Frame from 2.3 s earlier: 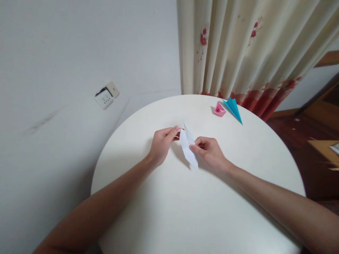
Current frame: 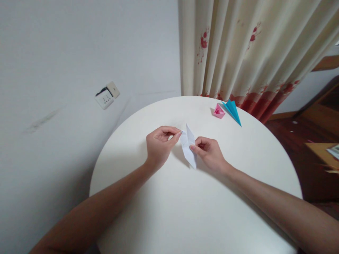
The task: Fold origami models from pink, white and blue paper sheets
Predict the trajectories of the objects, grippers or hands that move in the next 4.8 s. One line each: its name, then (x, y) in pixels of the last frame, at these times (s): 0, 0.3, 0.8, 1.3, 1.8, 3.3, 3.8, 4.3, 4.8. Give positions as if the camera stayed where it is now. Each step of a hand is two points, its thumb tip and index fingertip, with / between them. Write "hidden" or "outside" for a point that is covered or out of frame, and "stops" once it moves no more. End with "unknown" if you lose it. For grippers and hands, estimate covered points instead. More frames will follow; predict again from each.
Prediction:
white origami paper crane: (188, 145) (189, 145) (188, 146) (186, 149) (193, 140) (193, 142) (193, 142) (194, 142) (198, 137)
left hand: (181, 134)/(178, 133) (182, 133)/(178, 125) (184, 136)/(185, 136) (181, 134)/(182, 136) (193, 143)/(192, 148) (192, 143)/(191, 149) (192, 142)/(191, 149) (192, 143)/(191, 149) (191, 143)/(189, 135)
right hand: (189, 146)/(195, 150) (190, 146)/(194, 150) (188, 147)/(193, 151) (186, 150)/(192, 153) (196, 140)/(198, 145) (195, 142)/(199, 148) (195, 141)/(199, 148) (196, 141)/(202, 145) (201, 134)/(204, 138)

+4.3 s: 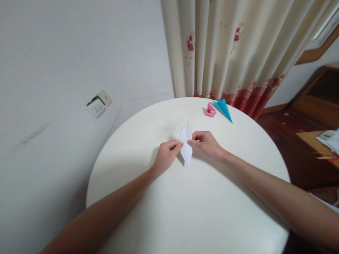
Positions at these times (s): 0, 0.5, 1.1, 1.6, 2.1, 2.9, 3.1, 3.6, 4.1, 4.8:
white origami paper crane: (186, 143) (190, 138) (186, 142) (185, 136) (185, 136) (185, 137) (184, 137) (187, 143) (188, 149) (188, 152)
left hand: (184, 144)/(184, 150) (184, 144)/(181, 137) (185, 147)/(183, 139) (185, 146)/(182, 137) (184, 144)/(180, 135) (185, 146)/(179, 132) (183, 144)/(177, 132) (186, 151)/(183, 137) (186, 158)/(185, 140) (190, 158)/(187, 145)
right hand: (187, 141)/(194, 145) (191, 134)/(195, 138) (189, 142)/(188, 142) (186, 145)/(186, 140) (185, 145)/(189, 139) (187, 145)/(190, 140) (189, 146)/(189, 141) (191, 143)/(191, 144) (191, 144)/(192, 146) (188, 153)/(188, 146)

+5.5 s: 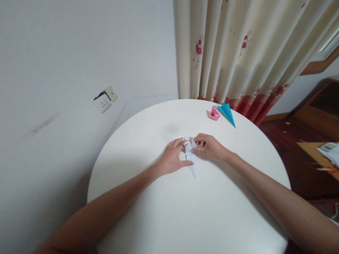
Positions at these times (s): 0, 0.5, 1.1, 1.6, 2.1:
white origami paper crane: (191, 153) (198, 144) (201, 116) (203, 112) (204, 114)
left hand: (191, 163)/(189, 147) (178, 141)/(181, 135) (177, 141)/(180, 137) (177, 141)/(180, 137) (179, 149)/(178, 135)
right hand: (193, 150)/(191, 146) (201, 140)/(201, 141) (204, 112)/(206, 111) (211, 110)/(208, 108) (193, 142)/(188, 131)

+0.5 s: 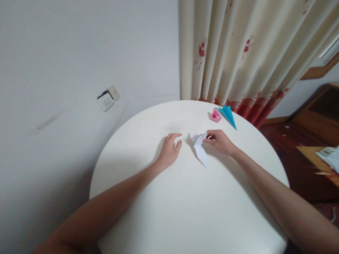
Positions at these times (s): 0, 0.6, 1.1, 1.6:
white origami paper crane: (199, 145) (202, 118) (205, 113) (207, 116)
left hand: (180, 141)/(183, 136) (179, 141)/(182, 137) (179, 142)/(182, 137) (181, 149)/(180, 136)
right hand: (203, 141)/(203, 142) (206, 114)/(207, 113) (213, 112)/(209, 110) (195, 142)/(190, 132)

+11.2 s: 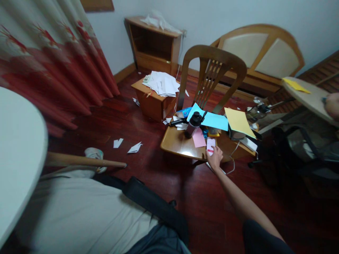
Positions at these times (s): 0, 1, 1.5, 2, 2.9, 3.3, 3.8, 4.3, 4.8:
pink paper sheet: (199, 138) (217, 114) (208, 120) (208, 120) hidden hidden hidden hidden hidden
right hand: (207, 150)/(212, 146) (228, 120)/(230, 122) unknown

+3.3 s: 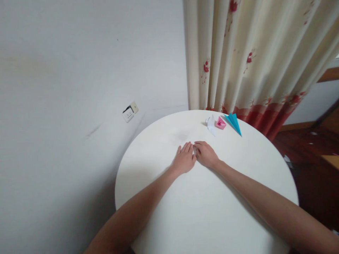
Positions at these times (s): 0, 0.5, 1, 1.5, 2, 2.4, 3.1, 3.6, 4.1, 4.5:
white origami paper crane: (211, 124) (211, 122) (196, 131) (187, 150) (192, 149) (191, 155) (187, 160) (192, 151) (190, 150) (192, 148)
left hand: (195, 154)/(194, 144) (188, 149)/(193, 146) (185, 144)/(184, 138) (185, 143)/(185, 147) (190, 142)/(191, 145) (181, 137)/(182, 140) (182, 139)/(182, 141) (188, 142)/(188, 141) (188, 145)/(192, 143) (189, 145)/(194, 143)
right hand: (197, 149)/(193, 148) (206, 136)/(208, 130) (195, 148)/(195, 140) (189, 145)/(188, 146) (193, 142)/(194, 145) (188, 149)/(189, 152) (187, 153)/(191, 155) (193, 143)/(193, 148) (192, 144)/(193, 146) (193, 144)/(195, 146)

